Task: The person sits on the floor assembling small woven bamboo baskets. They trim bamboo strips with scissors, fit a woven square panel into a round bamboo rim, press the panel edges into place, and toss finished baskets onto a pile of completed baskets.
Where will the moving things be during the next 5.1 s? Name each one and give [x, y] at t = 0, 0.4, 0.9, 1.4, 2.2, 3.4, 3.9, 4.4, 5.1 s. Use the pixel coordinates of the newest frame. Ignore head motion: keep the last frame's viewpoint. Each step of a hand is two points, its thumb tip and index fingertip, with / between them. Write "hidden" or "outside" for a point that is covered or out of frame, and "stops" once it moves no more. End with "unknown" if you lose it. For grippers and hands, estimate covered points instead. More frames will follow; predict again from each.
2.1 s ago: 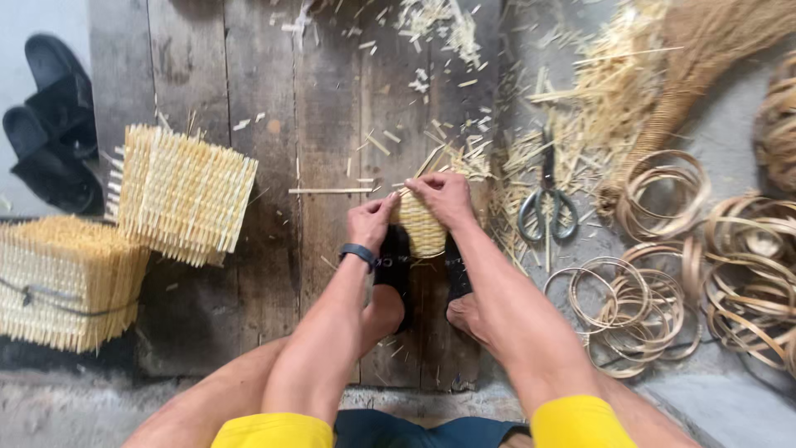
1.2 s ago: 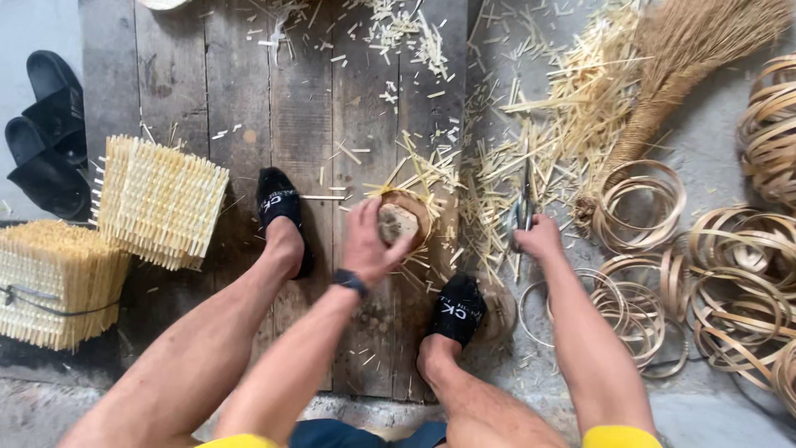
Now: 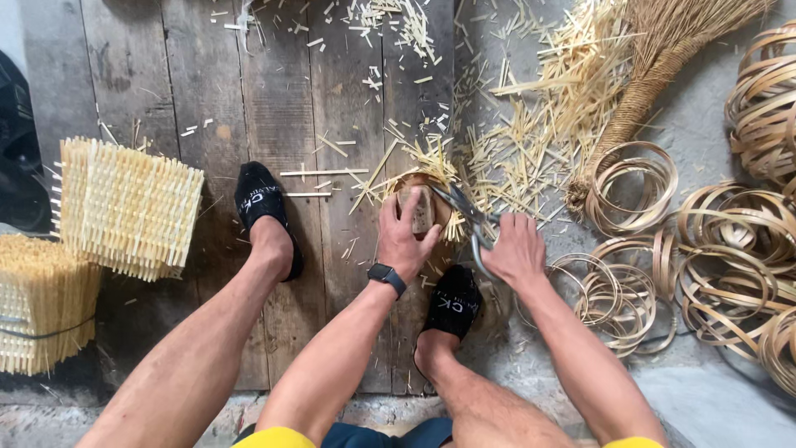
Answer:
large metal scissors: [470, 214] [472, 206] [478, 209] [479, 207] [476, 210] [474, 206] [472, 205] [478, 214] [518, 188]
round wooden mold with block handle: [419, 209] [425, 207] [420, 211] [416, 209] [412, 211] [413, 209] [414, 211] [407, 205] [424, 228]
left hand: [436, 229]/[414, 187] [428, 228]/[408, 183] [411, 233]/[420, 187] [426, 235]/[423, 195] [419, 251]/[435, 217] [426, 239]/[432, 210] [415, 244]/[430, 221] [398, 199]/[377, 170] [410, 206]/[413, 191]
right hand: [477, 237]/[505, 227] [483, 221]/[508, 217] [501, 213]/[506, 215] [501, 213]/[508, 208] [507, 212]/[507, 212] [480, 223]/[504, 209] [487, 217]/[505, 210] [502, 221]/[507, 226] [457, 222]/[455, 214]

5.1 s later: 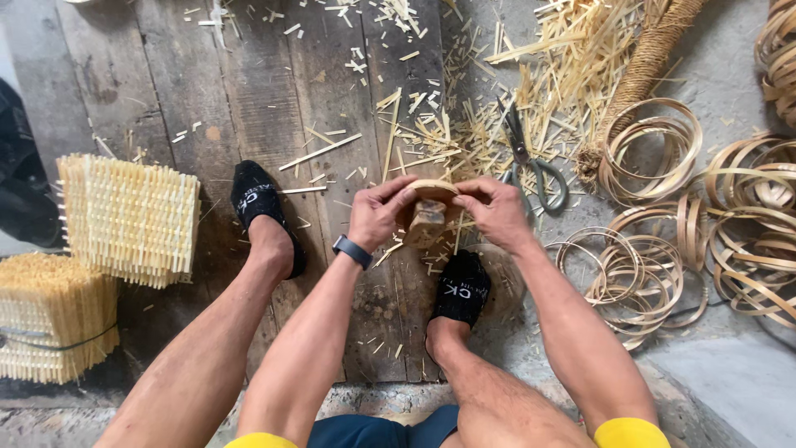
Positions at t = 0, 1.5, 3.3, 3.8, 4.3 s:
round wooden mold with block handle: [428, 213] [416, 217] [443, 231] [405, 214] [393, 211]
small round woven bamboo basket: [430, 189] [420, 215] outside outside outside
left hand: [411, 192]/[413, 176] [407, 234]/[409, 236] [225, 54]/[260, 43] [403, 189]/[395, 181] [211, 217]/[188, 211]
right hand: [462, 204]/[459, 196] [448, 224]/[449, 228] [477, 219]/[456, 228] [461, 201]/[430, 201] [434, 214]/[428, 219]

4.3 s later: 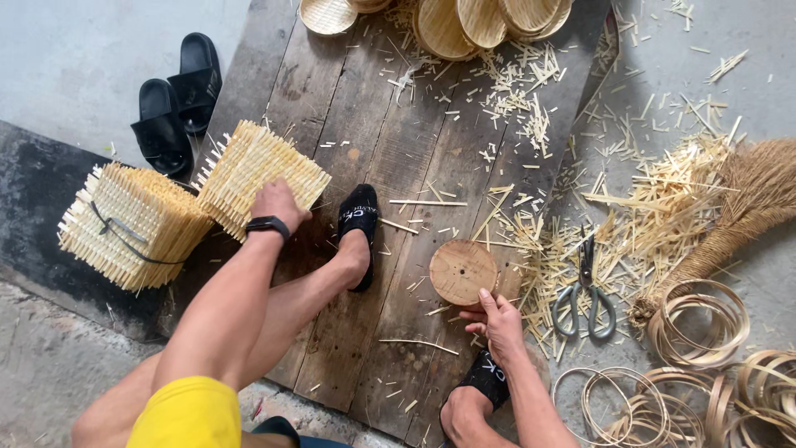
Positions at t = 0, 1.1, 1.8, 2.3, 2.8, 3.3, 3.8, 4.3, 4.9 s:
round wooden mold with block handle: [463, 273] hidden [516, 283] stops
woven bamboo basket panel: [264, 177] [476, 271] [460, 265] [468, 264] stops
bamboo rim ring: hidden hidden hidden hidden [696, 340] [609, 346] [510, 362] [497, 364] [496, 313]
left hand: [302, 210]/[287, 197] [454, 328]/[460, 297] [419, 258]/[406, 241] [399, 231]/[380, 211] [401, 228]/[386, 205] [556, 333]/[559, 326] [510, 313]/[514, 326] [496, 265]/[476, 316] [477, 257]/[478, 276]
right hand: [484, 292]/[475, 295] [487, 287]/[489, 280] [568, 283]/[575, 278] [643, 322]/[649, 325] [642, 357]/[652, 361] [583, 358]/[584, 356] [521, 330]/[528, 315] [496, 323]/[500, 312] [554, 298]/[531, 310]

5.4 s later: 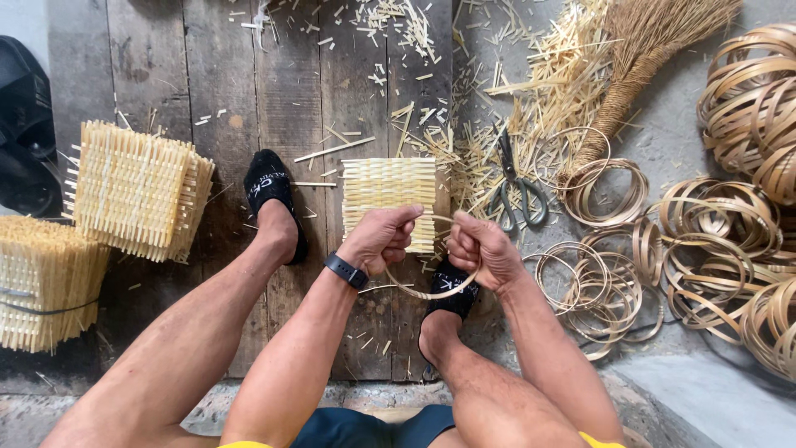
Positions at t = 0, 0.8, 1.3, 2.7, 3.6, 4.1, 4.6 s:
bamboo rim ring: [432, 256] [399, 212] [399, 209] [408, 214] [410, 219] [399, 217] [402, 208]
left hand: [418, 208]/[400, 228] [368, 203]/[364, 188] [367, 203]/[362, 196] [394, 179]/[391, 165] [407, 174]/[405, 177] [369, 186]/[357, 183] [380, 180]/[381, 189]
right hand: [463, 213]/[475, 243] [430, 202]/[435, 197] [432, 195]/[433, 192] [414, 221]/[418, 240] [428, 188]/[435, 198] [376, 178]/[391, 181] [437, 132]/[442, 134]

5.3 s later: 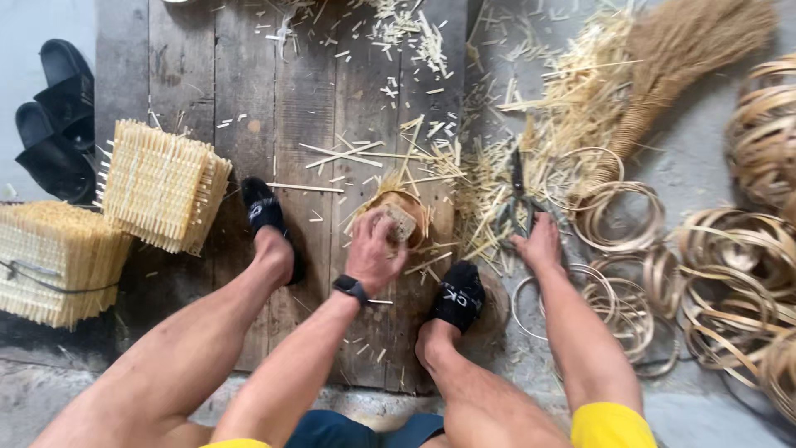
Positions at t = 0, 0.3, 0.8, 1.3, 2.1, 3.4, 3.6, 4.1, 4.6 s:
large metal scissors: [520, 199] [513, 218] [498, 238] [503, 251] [495, 242] [479, 223] [483, 221] [478, 219] [476, 223]
round wooden mold with block handle: [397, 220] [401, 216] [407, 220] [413, 217] [422, 213] [422, 219] stops
woven bamboo basket panel: [398, 212] [400, 207] [408, 213] [414, 211] [424, 207] [424, 213] stops
left hand: [399, 246]/[392, 225] [416, 237]/[405, 194] [419, 245]/[396, 200] [419, 241]/[404, 195] [417, 241]/[416, 200] [423, 245]/[433, 216] [436, 242]/[437, 216] [429, 242]/[417, 199] [420, 241]/[420, 199]
right hand: [508, 233]/[535, 209] [507, 252]/[512, 233] [474, 260]/[476, 254] [486, 263]/[502, 275] [481, 259]/[498, 269] [511, 232]/[513, 232] [493, 232]/[513, 229] [499, 238]/[511, 224] [504, 233]/[510, 230]

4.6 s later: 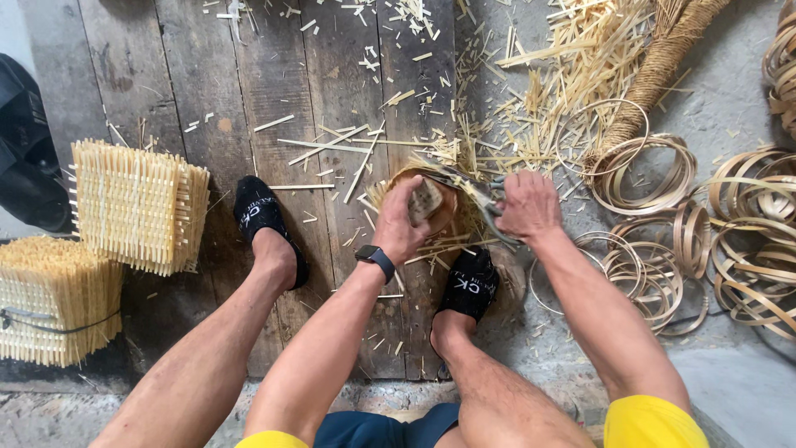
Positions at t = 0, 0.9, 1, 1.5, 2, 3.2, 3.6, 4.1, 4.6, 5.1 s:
large metal scissors: [480, 192] [477, 193] [481, 195] [484, 194] [489, 193] [527, 163] stops
round wooden mold with block handle: [425, 202] [420, 200] [416, 199] [411, 200] [412, 198] [427, 227] [420, 213] [424, 214] [441, 214] [471, 221]
woven bamboo basket panel: [424, 197] [421, 195] [419, 194] [411, 197] [412, 197] [430, 214] [420, 214] [421, 205] [441, 194] [383, 74]
bamboo rim ring: hidden hidden hidden hidden hidden [430, 216] [420, 214] [421, 207] [441, 197] [383, 74]
left hand: [422, 222]/[418, 178] [434, 227]/[439, 191] [432, 228]/[432, 189] [432, 227]/[421, 182] [416, 227]/[425, 186] [415, 190]/[416, 185] [395, 228]/[401, 226] [397, 220]/[405, 210] [421, 190]/[429, 187] [323, 69]/[339, 62]
right hand: [512, 199]/[517, 196] [496, 201]/[511, 198] [499, 197]/[517, 201] [507, 201]/[517, 195] [495, 206]/[525, 202] [453, 206]/[455, 203] [448, 219]/[447, 222] [456, 207]/[458, 218] [438, 214]/[436, 218] [495, 220]/[467, 220]

